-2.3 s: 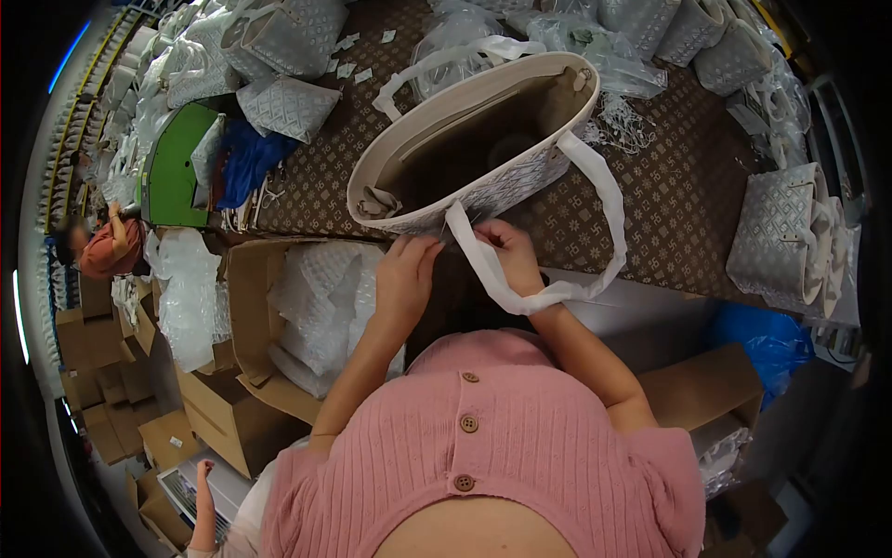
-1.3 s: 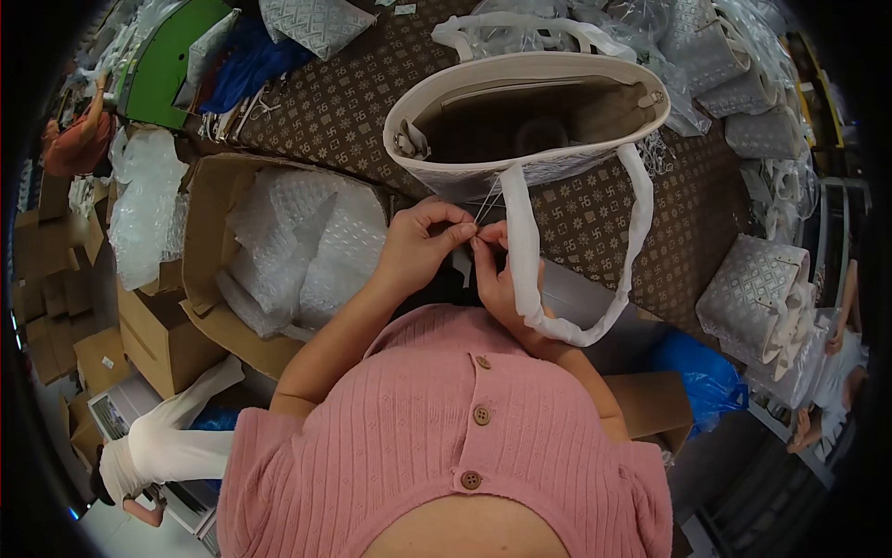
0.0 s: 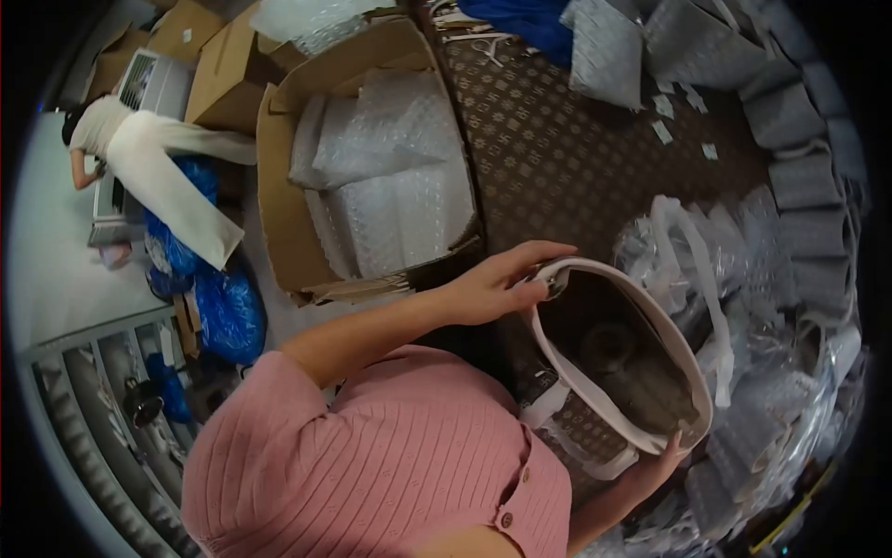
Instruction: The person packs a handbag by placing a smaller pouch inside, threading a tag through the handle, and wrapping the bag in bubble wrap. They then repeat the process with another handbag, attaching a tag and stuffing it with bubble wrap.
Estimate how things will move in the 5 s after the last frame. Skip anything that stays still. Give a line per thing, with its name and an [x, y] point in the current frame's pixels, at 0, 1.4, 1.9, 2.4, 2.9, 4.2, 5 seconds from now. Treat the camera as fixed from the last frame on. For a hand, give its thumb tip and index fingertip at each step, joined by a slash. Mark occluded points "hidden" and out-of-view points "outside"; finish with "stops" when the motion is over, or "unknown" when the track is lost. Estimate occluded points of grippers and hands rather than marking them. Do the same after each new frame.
bubble wrap sheet: [397, 188] [353, 156] [639, 212] [739, 393] [756, 472] [650, 369] [665, 437]
left hand: [543, 280]/[560, 247] [353, 167]/[357, 154] [402, 198]/[392, 156] [746, 206]/[764, 200] [794, 403]/[797, 380] [583, 36]/[639, 29] [666, 315]/[708, 223]
right hand: [683, 439]/[693, 421] [348, 194]/[363, 166] unknown

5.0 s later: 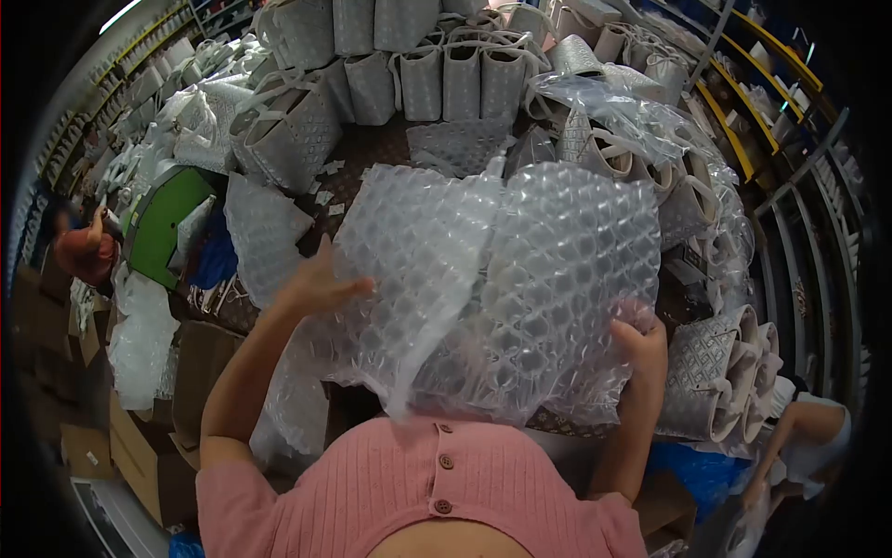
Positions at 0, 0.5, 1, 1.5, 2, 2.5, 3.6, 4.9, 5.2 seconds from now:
silver quilted handbag: [390, 328] [390, 328] [390, 328] [363, 339] [382, 336] [398, 305] [395, 314] [372, 333] [397, 346]
small silver zip pouch: hidden hidden hidden hidden hidden hidden hidden [372, 219] [380, 307]
bubble wrap sheet: [488, 286] [433, 172] [466, 130] [425, 197] [379, 305] [406, 326] [384, 318] [387, 310] [387, 310]
left hand: [361, 275]/[323, 227] [292, 134]/[265, 73] [326, 170]/[338, 104] [340, 349]/[340, 331] [325, 338]/[306, 285] [357, 351]/[361, 296] [394, 380]/[417, 350] [331, 308]/[342, 303] [351, 341]/[355, 342]
right hand: [613, 322]/[611, 308] [540, 196]/[541, 163] [443, 201]/[455, 109] [462, 221]/[467, 183] [443, 276]/[404, 239] [439, 297]/[428, 287] [407, 293]/[394, 276] [396, 202]/[396, 165] [445, 305]/[434, 260]

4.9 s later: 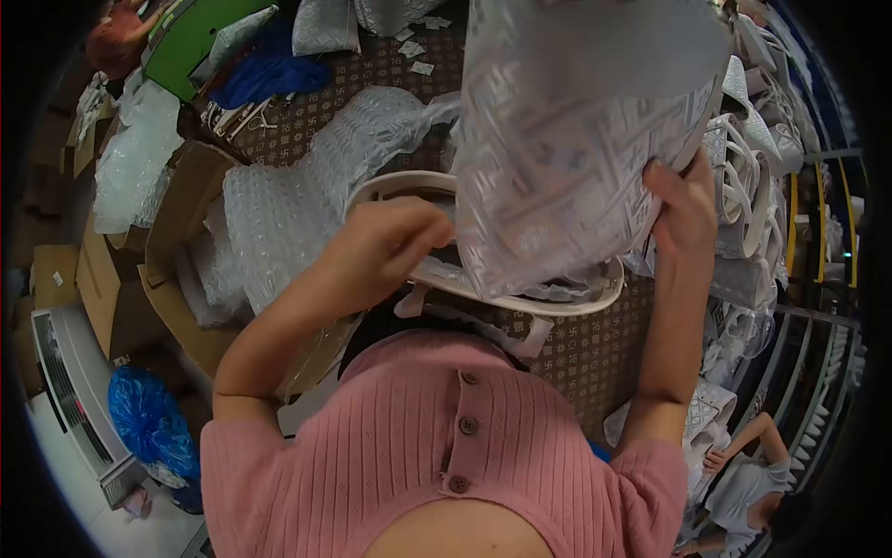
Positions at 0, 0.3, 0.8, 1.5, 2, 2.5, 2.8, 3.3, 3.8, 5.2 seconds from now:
silver quilted handbag: [467, 272] [474, 286] [485, 253] [485, 246] [477, 250] [469, 249] [479, 246] [475, 254] [471, 259] [488, 258]
small silver zip pouch: [578, 153] [500, 253] [464, 263] [509, 275] [466, 268] stops
left hand: [426, 217]/[437, 210] [415, 252]/[414, 250] [388, 282]/[390, 273] [435, 286]/[474, 268] [406, 285]/[421, 274] [407, 297]/[412, 295] [403, 311]/[410, 291] [426, 277]/[438, 262] [414, 256]/[418, 244] [417, 275]/[450, 273]
right hand: [628, 159]/[623, 100] [557, 271]/[575, 218] [496, 292]/[491, 250] [530, 461]/[521, 440] [494, 262]/[494, 256] [477, 250]/[475, 240] [466, 239]/[464, 224] [468, 253]/[460, 244] [454, 249]/[440, 230] [480, 297]/[487, 301]

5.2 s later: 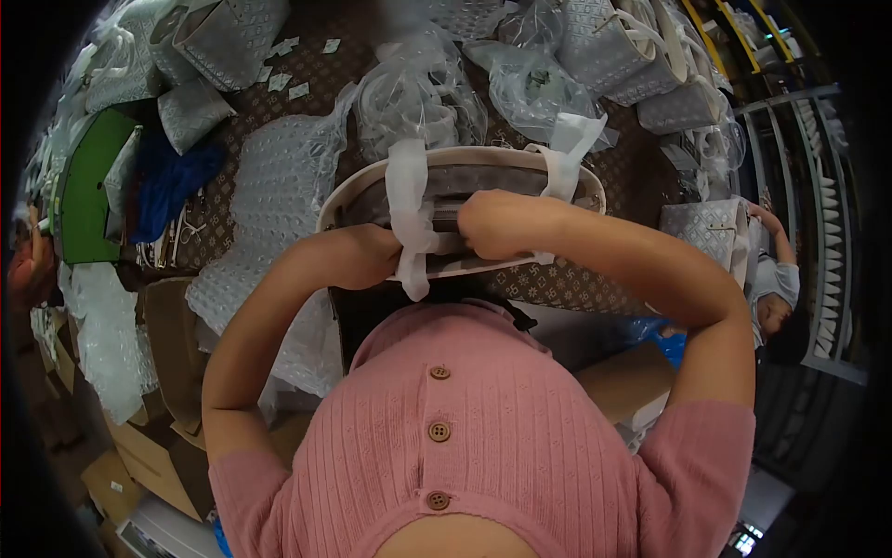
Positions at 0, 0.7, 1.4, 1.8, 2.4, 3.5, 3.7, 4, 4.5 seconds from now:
silver quilted handbag: [460, 212] [463, 213] [640, 251] [679, 255] [673, 232] stops
silver quilted handbag: hidden hidden hidden hidden hidden [106, 148] [176, 180] [272, 180] [347, 169]
long bubble wrap sheet: [272, 230] [272, 230] [272, 230] [290, 279] [278, 382] [255, 334] stops
left hand: [407, 268]/[435, 248] [408, 266]/[410, 261] [531, 218]/[563, 205] [351, 262]/[326, 239] [301, 411]/[294, 402] [186, 287]/[182, 269] [244, 265]/[238, 230] [249, 272]/[249, 246] [351, 230]/[322, 211]
right hand: [474, 252]/[482, 251] [432, 267]/[439, 260] [642, 299]/[644, 291] [689, 225]/[699, 216] [424, 276]/[412, 256] [226, 174]/[213, 171] [263, 312]/[243, 300] [389, 200]/[397, 167] [462, 293]/[462, 314]

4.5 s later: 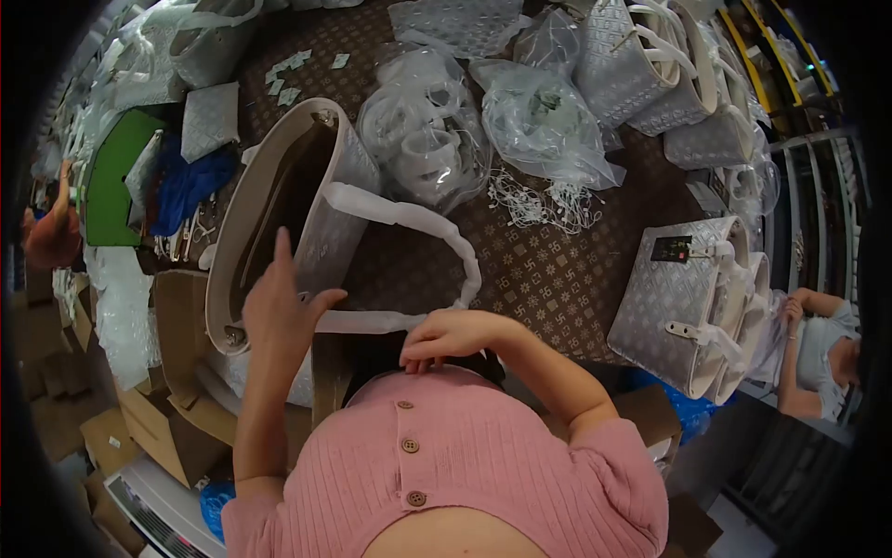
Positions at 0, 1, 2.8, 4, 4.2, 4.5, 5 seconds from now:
silver quilted handbag: [290, 223] [363, 291] [357, 259] stops
long bubble wrap sheet: [257, 330] [257, 330] [121, 201] [132, 361] [67, 291] [74, 214] [90, 210]
torn bubble wrap piece: hidden hidden hidden [282, 66] [97, 162] hidden hidden
left hand: [302, 274]/[276, 256] [365, 351]/[360, 340] [117, 217]/[116, 215] [76, 376]/[72, 367] [66, 271]/[62, 268] [122, 273]/[91, 270] [95, 246]/[108, 260]
right hand: [410, 340]/[412, 359] [377, 292]/[384, 289] unknown

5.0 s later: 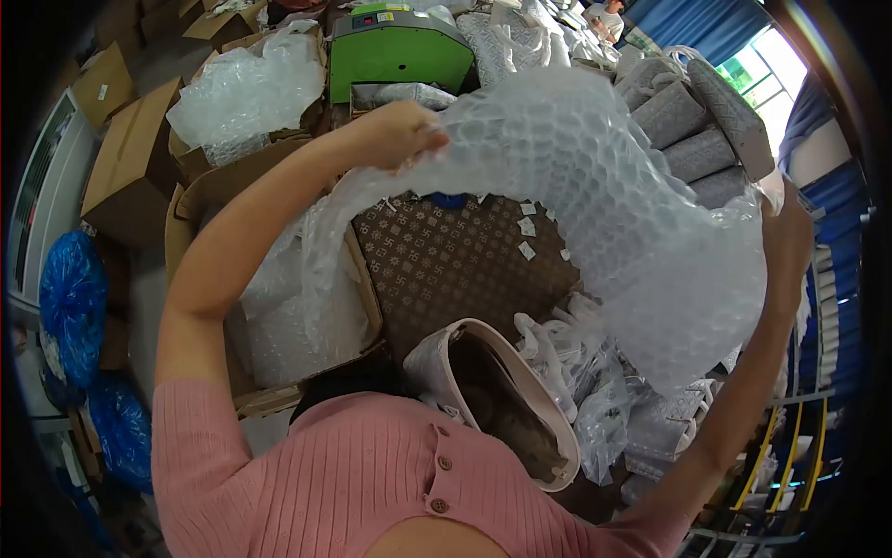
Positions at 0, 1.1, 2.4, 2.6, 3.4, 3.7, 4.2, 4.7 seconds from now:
long bubble wrap sheet: [530, 167] [559, 172] [265, 255] [288, 296] [308, 265] stops
torn bubble wrap piece: hidden [633, 337] [662, 316] [650, 342] [626, 311] [557, 246] [534, 302] [539, 281]
left hand: [450, 142]/[426, 156] [485, 108]/[456, 113] [185, 215]/[183, 221] [289, 358]/[289, 346] [606, 317]/[610, 293] [452, 165]/[452, 162] [491, 293]/[505, 265] [486, 251]/[474, 259]
right hand: [769, 194]/[784, 175] [617, 184]/[629, 150] [777, 286]/[776, 284] [764, 275]/[765, 266] [657, 173]/[663, 176] [576, 298]/[591, 267] [547, 314]/[553, 298] [607, 350]/[615, 349]

